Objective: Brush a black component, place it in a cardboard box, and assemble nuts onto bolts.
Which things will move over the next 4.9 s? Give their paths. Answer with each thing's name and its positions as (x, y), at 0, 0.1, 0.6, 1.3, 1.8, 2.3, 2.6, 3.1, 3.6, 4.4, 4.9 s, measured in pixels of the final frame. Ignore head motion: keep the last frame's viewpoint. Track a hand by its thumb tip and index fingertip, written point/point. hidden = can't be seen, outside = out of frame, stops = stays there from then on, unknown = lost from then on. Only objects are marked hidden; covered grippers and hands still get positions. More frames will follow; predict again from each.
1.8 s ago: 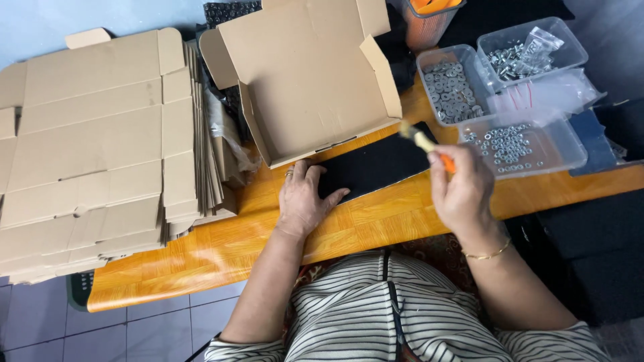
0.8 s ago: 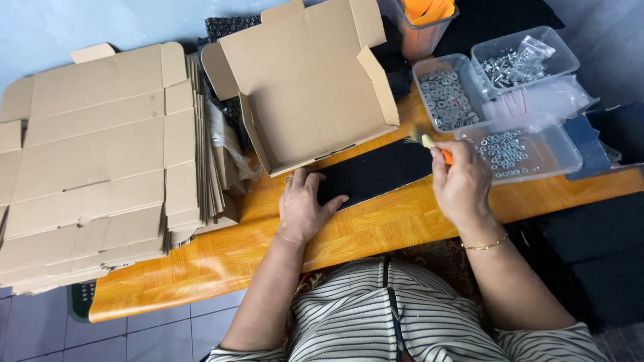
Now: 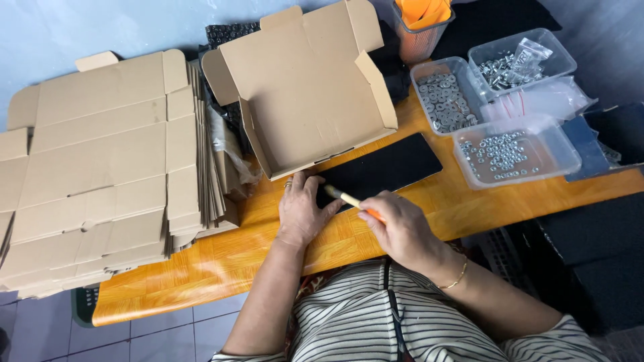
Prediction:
paintbrush with orange-tipped wooden handle: (354, 202) (361, 191) (356, 198) (357, 191) (354, 202) (366, 187) (406, 156) (402, 180) (394, 199) (436, 179) (428, 175)
right hand: (361, 215)/(360, 207) (375, 200)/(373, 193) (364, 208)/(362, 201) (367, 205)/(365, 195) (362, 216)/(361, 208) (379, 201)/(378, 193) (412, 164)/(417, 156) (412, 190)/(415, 184) (408, 214)/(409, 208) (446, 197)/(449, 190) (436, 190)/(440, 183)

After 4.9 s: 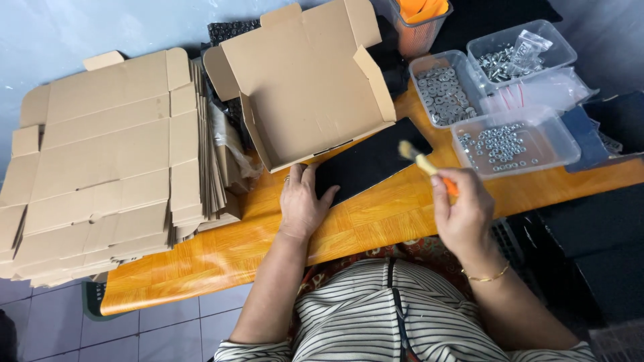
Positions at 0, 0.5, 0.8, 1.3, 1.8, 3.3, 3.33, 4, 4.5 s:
paintbrush with orange-tipped wooden handle: (427, 166) (421, 162) (358, 196) (343, 196) (382, 166) (472, 102) stops
flat black rectangular component: (368, 163) (366, 164) (369, 163) (372, 165) (368, 165) (363, 174) (362, 171) (331, 111) (329, 121)
left hand: (337, 191)/(317, 167) (340, 192)/(316, 172) (339, 192)/(317, 171) (334, 193)/(320, 173) (335, 193)/(319, 175) (307, 204)/(308, 195) (305, 201)/(306, 192) (283, 142)/(276, 117) (325, 148)/(307, 120)
right hand: (434, 180)/(438, 173) (426, 172)/(430, 165) (364, 214)/(357, 203) (347, 215)/(342, 202) (388, 183)/(386, 170) (417, 170)/(415, 155) (416, 167)/(415, 154) (380, 96)/(381, 83) (379, 110)/(380, 78)

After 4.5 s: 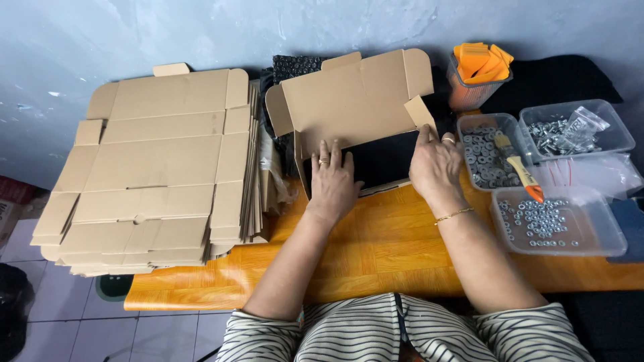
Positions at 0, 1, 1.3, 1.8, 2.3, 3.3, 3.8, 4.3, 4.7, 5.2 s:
flat black rectangular component: (372, 163) (359, 162) (365, 172) (370, 188) (369, 184) (372, 188) (373, 186) stops
folded cardboard box with hinged lid: (363, 144) (356, 144) (362, 153) (370, 166) stops
left hand: (362, 185)/(349, 155) (355, 196)/(365, 185) (357, 205)/(369, 197) (365, 221)/(371, 215) (363, 218)/(370, 211) (368, 217)/(369, 192) (369, 218)/(371, 180) (374, 229)/(361, 183) (370, 215)/(360, 181) (371, 211)/(357, 181)
right hand: (422, 158)/(427, 127) (380, 205)/(382, 171) (402, 200)/(409, 194) (381, 219)/(395, 199) (374, 200)/(387, 182) (397, 121)/(398, 115) (407, 138)/(408, 134) (399, 148)/(397, 136) (399, 144)/(403, 145) (404, 138)/(401, 139)

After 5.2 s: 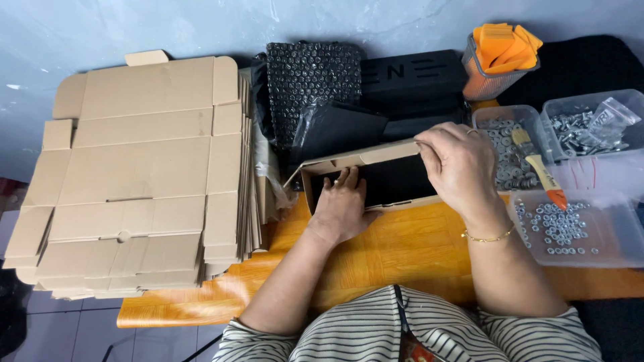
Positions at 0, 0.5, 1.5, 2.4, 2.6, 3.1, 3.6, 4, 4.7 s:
left hand: (380, 215)/(363, 182) (378, 229)/(365, 182) (372, 220)/(365, 180) (379, 182)/(385, 185) (383, 184)/(390, 188) (387, 186)/(389, 193) (390, 188)/(394, 188) stops
right hand: (421, 142)/(417, 142) (398, 187)/(401, 178) (394, 192)/(408, 196) (444, 193)/(443, 181) (508, 182)/(504, 167) (585, 118)/(577, 124) (560, 139)/(564, 137) (571, 134)/(561, 131) (541, 132)/(546, 128)

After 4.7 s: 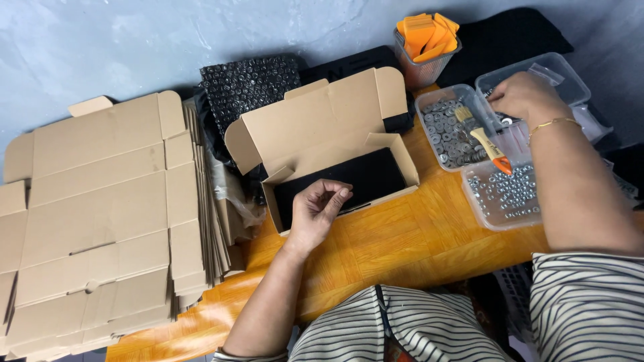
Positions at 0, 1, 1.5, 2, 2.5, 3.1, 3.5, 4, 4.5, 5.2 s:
small silver bolt: hidden hidden hidden hidden hidden (501, 89) (372, 183) (344, 191) (334, 182) (336, 181)
left hand: (346, 191)/(348, 191) (348, 193)/(349, 192) (348, 194)/(348, 191) (348, 193)/(348, 191) (349, 193)/(349, 192) (349, 194)/(349, 193) (348, 196)/(355, 191) (343, 196)/(344, 188) (336, 188)/(336, 181) (336, 188)/(337, 180)
right hand: (483, 108)/(488, 103) (488, 105)/(487, 101) (483, 104)/(494, 107) (482, 98)/(480, 91) (490, 106)/(482, 101) (503, 79)/(501, 76) (375, 178)/(366, 181) (399, 162)/(397, 155) (456, 160)/(464, 154) (450, 141)/(455, 138)

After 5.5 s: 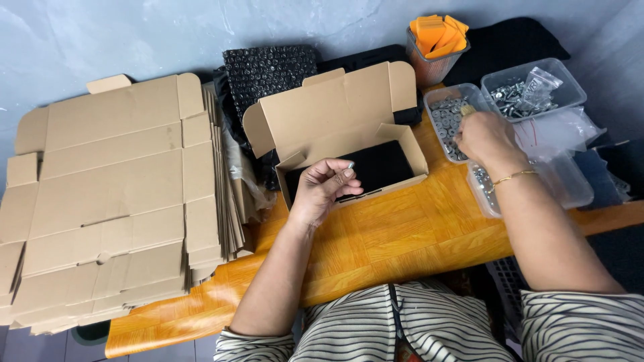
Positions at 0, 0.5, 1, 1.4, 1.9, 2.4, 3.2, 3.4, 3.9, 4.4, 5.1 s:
small silver bolt: (350, 166) (346, 166) (347, 166) (343, 165) (344, 164) (344, 169) (341, 169) (338, 171) (341, 173) (340, 167) (336, 167)
flat silver washer: hidden hidden (465, 122) (367, 156) (347, 161) (346, 168) (341, 168) (339, 170) (342, 172) (343, 167) (338, 167)
left hand: (351, 173)/(351, 165) (347, 172)/(347, 165) (346, 174)/(347, 166) (345, 170)/(344, 164) (345, 169)/(345, 164) (346, 170)/(346, 165) (337, 163)/(341, 164) (334, 166)/(334, 159) (336, 171)/(335, 162) (337, 166)/(342, 165) (332, 165)/(329, 160)
right hand: (458, 139)/(458, 136) (459, 145)/(455, 142) (467, 121)/(463, 116) (369, 154)/(365, 146) (350, 158)/(345, 153) (347, 167)/(341, 158) (344, 168)/(336, 157) (341, 171)/(338, 163) (345, 173)/(344, 170) (343, 171)/(342, 163) (497, 191)/(507, 186)

